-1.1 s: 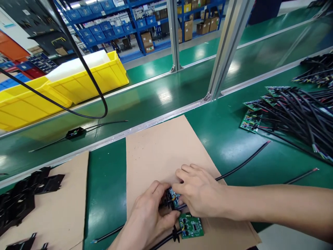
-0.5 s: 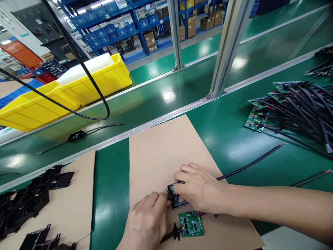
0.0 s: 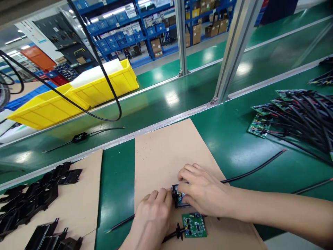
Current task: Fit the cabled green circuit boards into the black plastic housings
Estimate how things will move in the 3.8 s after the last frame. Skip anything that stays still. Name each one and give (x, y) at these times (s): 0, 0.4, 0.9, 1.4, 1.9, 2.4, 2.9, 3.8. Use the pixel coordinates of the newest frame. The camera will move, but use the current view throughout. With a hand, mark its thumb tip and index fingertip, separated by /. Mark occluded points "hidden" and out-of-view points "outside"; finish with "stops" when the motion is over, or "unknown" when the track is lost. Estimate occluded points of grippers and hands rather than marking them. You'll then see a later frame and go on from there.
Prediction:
green circuit board with black cables: (181, 196) (174, 195) (182, 195) (186, 191) (185, 185) (180, 183) (181, 180) (180, 187)
black plastic housing: (177, 197) (174, 198) (179, 197) (186, 194) (186, 187) (183, 185) (182, 183) (180, 189)
left hand: (165, 199)/(171, 194) (168, 198)/(172, 205) (169, 199)/(177, 198) (172, 208)/(185, 197) (177, 210)/(188, 192) (178, 210)/(188, 193) (175, 205)/(189, 192) (173, 200)/(180, 176)
right hand: (184, 197)/(185, 197) (178, 208)/(182, 207) (184, 193)/(186, 193) (191, 207)/(180, 181) (194, 200)/(187, 184) (204, 182)/(199, 188) (200, 185)/(199, 189) (199, 182)/(199, 185)

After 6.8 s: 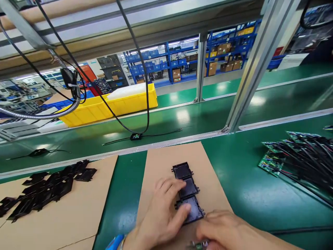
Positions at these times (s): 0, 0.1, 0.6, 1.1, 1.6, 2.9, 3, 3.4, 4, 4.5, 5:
green circuit board with black cables: (200, 244) (193, 221) (182, 211) (186, 210) (185, 213) (180, 215) (181, 213) (190, 211) (192, 214) (192, 213) (195, 215)
black plastic housing: (191, 209) (189, 203) (189, 203) (187, 212) (185, 213) (179, 215) (180, 213) (190, 212) (193, 215) (193, 214) (196, 216)
left hand: (188, 210)/(188, 189) (191, 226)/(190, 209) (182, 213)/(182, 216) (183, 228)/(181, 205) (174, 225)/(179, 209) (166, 223)/(176, 211) (167, 225)/(176, 213) (187, 229)/(194, 223) (190, 225)/(194, 224) (189, 223)/(196, 218) (184, 224)/(197, 213)
right hand: (214, 238)/(203, 240) (211, 227)/(200, 225) (192, 217)/(187, 214) (191, 209)/(189, 208) (194, 211)/(192, 212) (182, 230)/(181, 220) (181, 238)/(182, 228) (203, 234)/(196, 209) (216, 215)/(205, 206) (217, 219)/(210, 224) (210, 217)/(206, 218)

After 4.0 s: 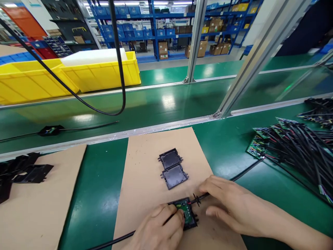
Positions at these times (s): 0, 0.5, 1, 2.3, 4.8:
green circuit board with black cables: (184, 212) (183, 210) (191, 215) hidden hidden
black plastic housing: (185, 214) (184, 212) (192, 217) hidden hidden
left hand: (182, 226)/(185, 221) (181, 225)/(187, 215) (174, 223)/(189, 208) (139, 131)/(136, 119) unknown
right hand: (209, 209)/(198, 201) (210, 212)/(203, 219) (203, 211)/(198, 211) (201, 110)/(196, 102) outside

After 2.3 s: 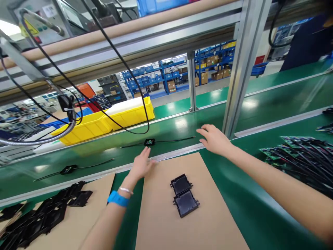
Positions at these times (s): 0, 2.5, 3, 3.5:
right hand: (202, 137)/(197, 131) outside outside/(319, 132) (281, 243)/(224, 175)

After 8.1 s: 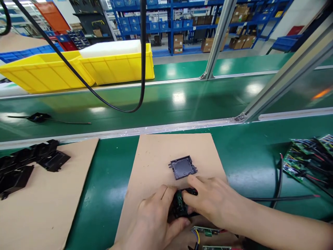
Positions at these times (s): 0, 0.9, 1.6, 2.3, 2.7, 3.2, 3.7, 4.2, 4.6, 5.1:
black plastic housing: (184, 203) (187, 208) (188, 209) (195, 213) (200, 216) (197, 210) (198, 209) (199, 219) (199, 223) (163, 134)
green circuit board with black cables: (182, 202) (187, 208) (193, 212) (200, 217) (206, 220) (199, 210) (198, 204) (201, 223) (202, 229) (165, 134)
left hand: (181, 221)/(180, 194) (165, 213)/(175, 208) (170, 211)/(168, 199) (171, 218)/(172, 211) (181, 228)/(194, 209) (186, 229)/(196, 217) (177, 223)/(199, 207) (180, 226)/(198, 209) (182, 229)/(202, 212) (142, 139)/(157, 122)
right hand: (194, 202)/(193, 204) (196, 204)/(195, 209) (193, 209)/(191, 207) (180, 238)/(181, 220) (224, 210)/(213, 198) (217, 210)/(215, 219) (210, 212)/(210, 214) (212, 210)/(207, 216) (209, 208)/(206, 212) (217, 126)/(206, 125)

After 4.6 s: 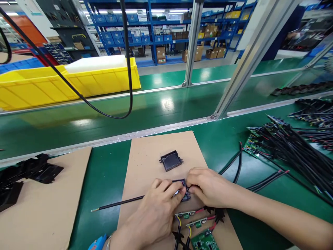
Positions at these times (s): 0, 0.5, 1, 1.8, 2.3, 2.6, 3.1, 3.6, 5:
black plastic housing: (181, 191) (149, 131) (125, 119) stops
black plastic housing: (171, 160) (171, 160) (171, 160) (176, 177) (177, 181) (173, 183) (174, 185) (177, 185) (184, 181)
green circuit board with black cables: (182, 192) (150, 130) (125, 119) stops
green circuit board with black cables: (185, 214) (185, 214) (185, 214) (171, 189) (175, 180) (172, 181) (174, 186) (176, 185) (185, 179)
left hand: (173, 208)/(187, 191) (134, 140)/(146, 125) (173, 168)/(169, 148) (176, 189)/(178, 189) (173, 192)/(172, 174) (172, 192)/(172, 174) (173, 194)/(173, 178) (163, 187)/(164, 194) (176, 197)/(188, 185)
right hand: (193, 188)/(191, 192) (192, 124)/(185, 124) (202, 188)/(200, 186) (182, 188)/(172, 179) (181, 178)/(175, 177) (180, 183)/(179, 181) (179, 183)/(177, 183) (180, 184)/(183, 185) (190, 194)/(184, 172)

